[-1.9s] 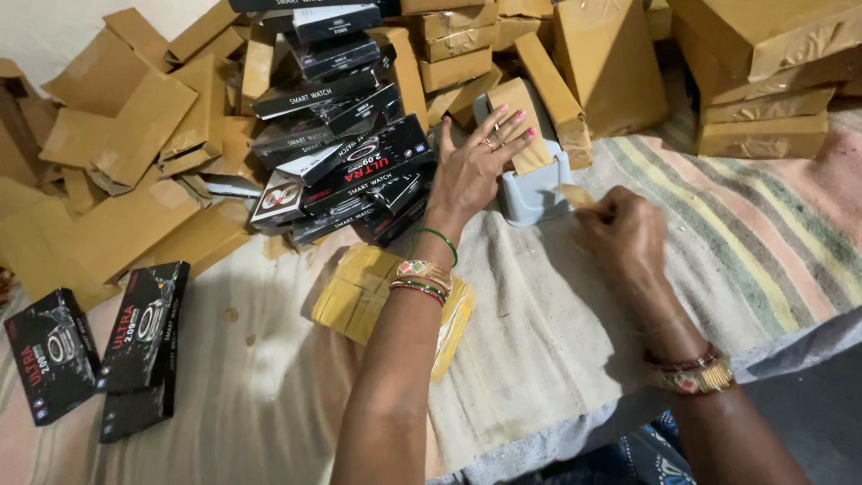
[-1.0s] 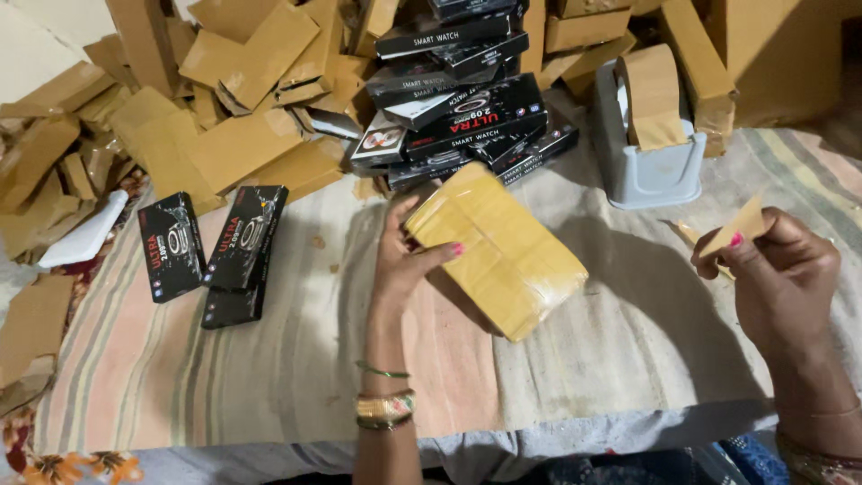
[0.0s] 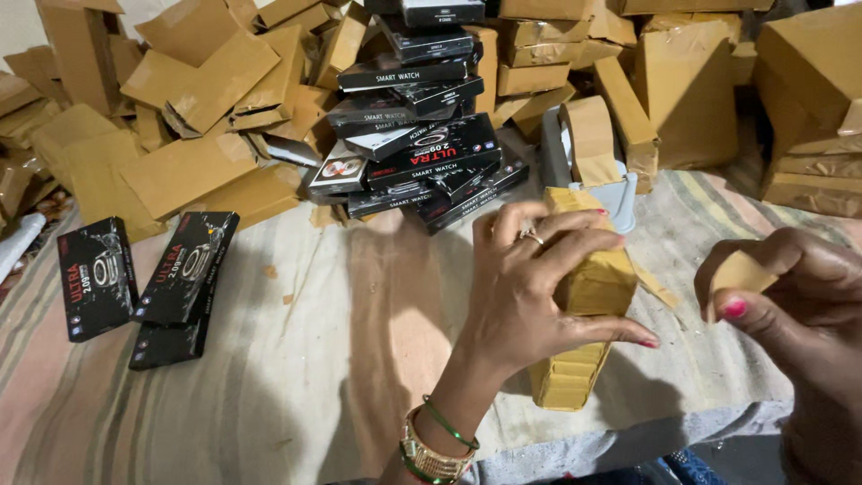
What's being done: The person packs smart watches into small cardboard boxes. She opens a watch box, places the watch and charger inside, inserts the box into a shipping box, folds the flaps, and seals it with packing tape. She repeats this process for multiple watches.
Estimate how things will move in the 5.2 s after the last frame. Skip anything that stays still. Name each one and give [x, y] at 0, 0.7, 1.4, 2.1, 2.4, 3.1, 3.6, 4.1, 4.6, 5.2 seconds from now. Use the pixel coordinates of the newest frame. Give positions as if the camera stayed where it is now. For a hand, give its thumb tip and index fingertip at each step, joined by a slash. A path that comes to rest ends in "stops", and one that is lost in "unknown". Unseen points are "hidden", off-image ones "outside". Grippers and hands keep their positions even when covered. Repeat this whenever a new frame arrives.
yellow tape-wrapped cardboard parcel: [579, 296] [587, 307] [548, 282] [578, 286] [590, 293] [583, 299] [598, 301] [573, 301] [592, 298] [588, 291]
short piece of brown tape: [738, 276] [671, 297] [756, 229] [677, 250] [656, 320] [606, 300] [650, 301] hidden hidden hidden
left hand: [644, 348]/[608, 250] [625, 356]/[641, 275] [611, 275]/[534, 206] [579, 248]/[570, 195] [587, 319]/[622, 255] [643, 359]/[635, 265] [636, 303]/[629, 260] [558, 257]/[568, 224] [636, 312]/[626, 247] [621, 283]/[601, 240]
right hand: [722, 296]/[736, 302] [695, 304]/[712, 291] [741, 260]/[746, 251] [673, 274]/[670, 270] [686, 330]/[721, 309] [631, 315]/[660, 270] [675, 237]/[675, 173] [589, 291]/[585, 261] [649, 307]/[629, 271] [626, 289]/[616, 254]

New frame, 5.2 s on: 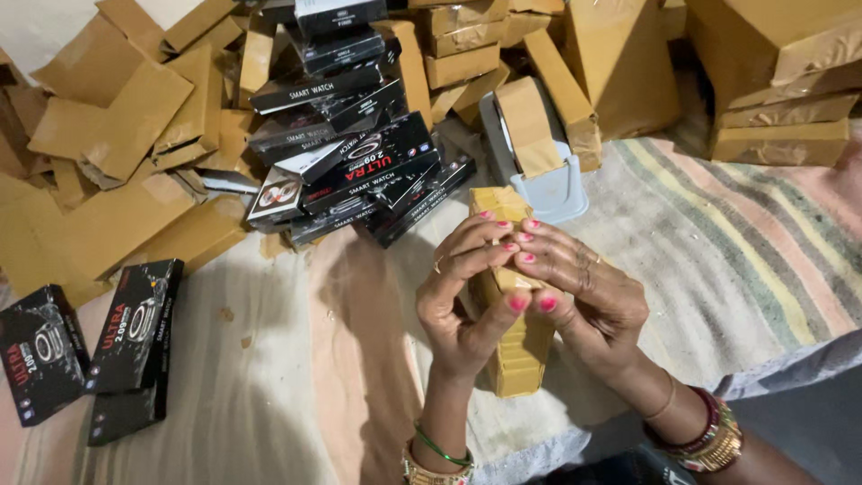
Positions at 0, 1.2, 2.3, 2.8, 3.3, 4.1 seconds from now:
yellow tape-wrapped cardboard parcel: [512, 294] [437, 318] [418, 327] [447, 296] [436, 308] [395, 293]
left hand: [526, 294]/[505, 246] [411, 340]/[391, 256] [325, 290]/[347, 251] [425, 317]/[399, 276] [418, 393]/[352, 291] [357, 238]/[359, 230]
right hand: [536, 295]/[526, 257] [478, 313]/[465, 237] [446, 404]/[500, 302] [498, 312]/[490, 254] [474, 328]/[473, 249] [397, 234]/[384, 229]

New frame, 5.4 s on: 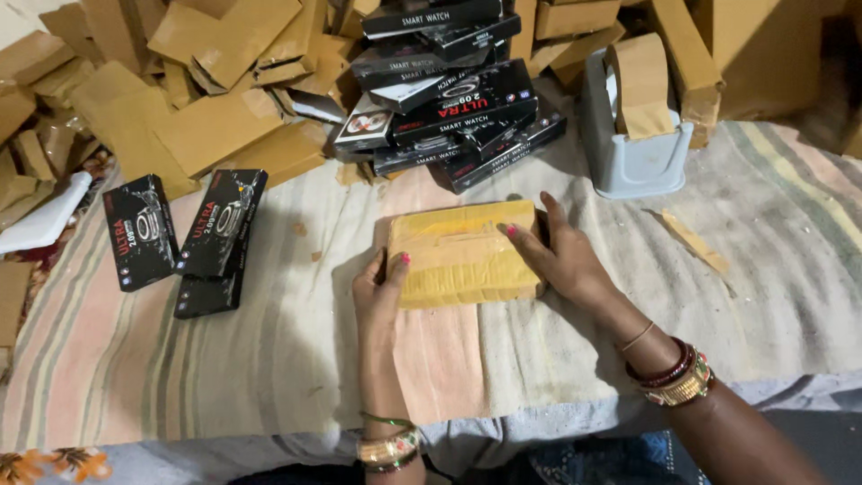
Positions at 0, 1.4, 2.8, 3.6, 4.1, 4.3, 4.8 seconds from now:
yellow tape-wrapped cardboard parcel: [465, 253] [505, 249] [515, 248] stops
left hand: [407, 261]/[398, 248] [459, 250]/[423, 222] [471, 247]/[452, 220] [637, 177]/[658, 81] [625, 131]/[677, 71] [627, 173]/[684, 94] [632, 181]/[677, 104]
right hand: [517, 235]/[548, 201] [465, 249]/[455, 209] [593, 296]/[555, 242] [682, 116]/[705, 119] [678, 133]/[696, 135] [685, 163]/[689, 173] [669, 177]/[671, 189]

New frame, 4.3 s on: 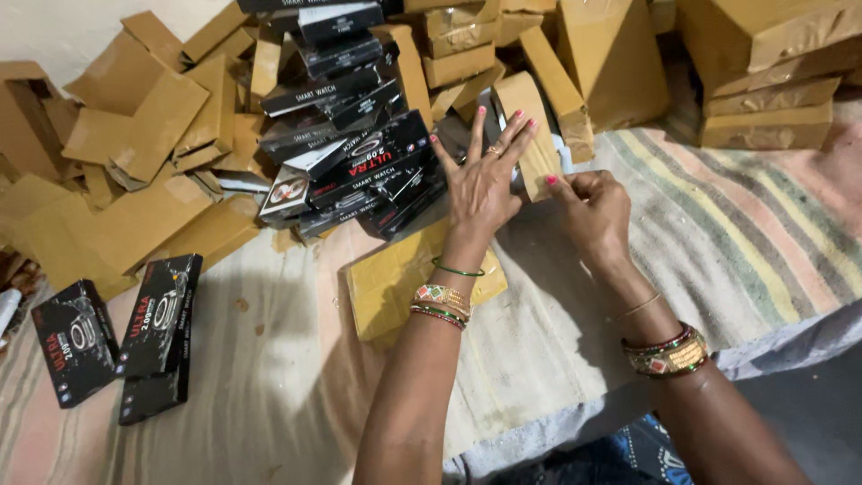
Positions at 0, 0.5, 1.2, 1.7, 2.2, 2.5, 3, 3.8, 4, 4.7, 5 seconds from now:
yellow tape-wrapped cardboard parcel: [420, 279] [420, 279] [420, 279] [438, 277] [431, 267] [449, 284] [446, 298] [444, 294] [443, 294] [446, 298] [446, 302]
short piece of brown tape: [541, 175] [542, 182] [583, 190] [654, 224] [658, 246] [557, 310] [509, 309] [474, 275] [479, 281] [450, 286] [431, 289]
left hand: [510, 196]/[533, 123] [517, 203]/[532, 132] [528, 207]/[526, 134] [468, 255]/[455, 242] [417, 279]/[410, 210] [426, 289]/[411, 201] [468, 283]/[462, 235] [490, 285]/[447, 262] [483, 288]/[445, 273] [417, 277]/[427, 256] [439, 280]/[424, 275]
right hand: [552, 182]/[560, 189] [539, 197]/[544, 207] [591, 206]/[593, 213] [650, 231]/[645, 236] [652, 257]/[643, 262] [559, 319]/[556, 296] [531, 303]/[533, 286] [502, 263]/[493, 239] [513, 221]/[530, 154] [466, 265]/[443, 269] [459, 273]/[441, 281]

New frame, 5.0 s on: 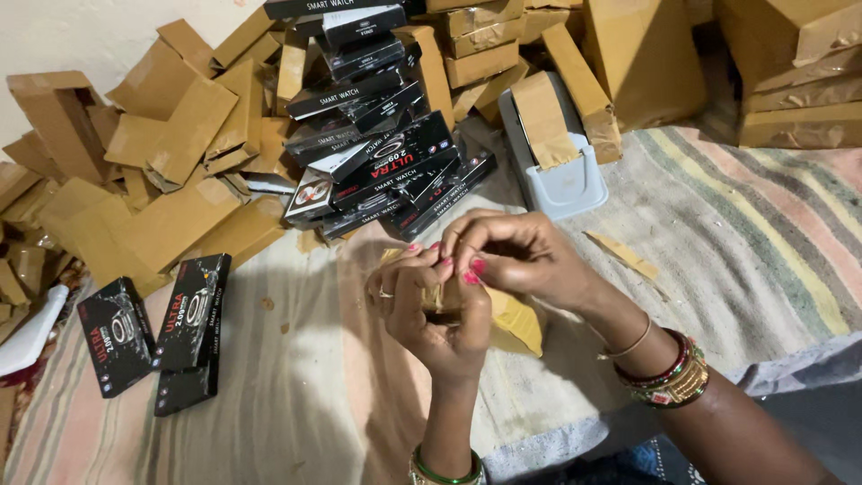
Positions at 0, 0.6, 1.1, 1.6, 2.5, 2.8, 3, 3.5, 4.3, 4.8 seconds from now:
yellow tape-wrapped cardboard parcel: [471, 299] [466, 300] [464, 299] [388, 336] [389, 366] [392, 374] [380, 364] [383, 359] [429, 300] [434, 309]
left hand: [463, 277]/[449, 271] [474, 291]/[441, 270] [452, 306]/[437, 278] [332, 345]/[309, 341] [329, 301]/[312, 290] [326, 304]/[301, 287] [313, 303]/[291, 292] [291, 300]/[316, 318] [376, 245]/[351, 246] [356, 256]/[356, 257]
right hand: [484, 270]/[466, 278] [482, 284]/[454, 269] [478, 266]/[448, 257] [443, 414]/[432, 347] [327, 430]/[336, 312] [330, 425]/[335, 319] [350, 424]/[342, 316] [402, 367]/[441, 288] [393, 285]/[392, 247] [422, 280]/[422, 241]

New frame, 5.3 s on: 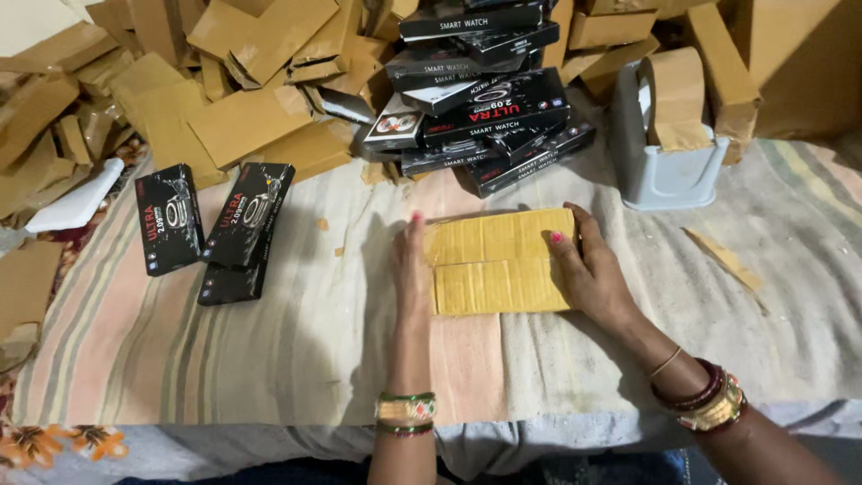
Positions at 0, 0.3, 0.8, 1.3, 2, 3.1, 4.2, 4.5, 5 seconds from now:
yellow tape-wrapped cardboard parcel: [501, 261] [497, 265] [498, 272] [506, 263] [516, 257] [516, 257] [514, 260] [529, 254] [522, 254]
strip of brown tape: hidden hidden hidden hidden hidden [592, 203] [506, 258] [503, 256] [498, 253]
left hand: [413, 223]/[416, 222] [456, 274]/[443, 250] [462, 280]/[443, 257] [473, 269]/[443, 255] [649, 122]/[694, 60] [506, 163]/[497, 141] [483, 255]/[461, 221] [479, 217]/[469, 206] [482, 226]/[457, 204]
right hand: [559, 236]/[567, 209] [552, 252]/[563, 204] [534, 276]/[552, 218] [545, 267]/[573, 204] [686, 120]/[705, 126] [618, 214]/[620, 231] [560, 231]/[614, 198] [476, 303]/[488, 235] [493, 310]/[509, 218]

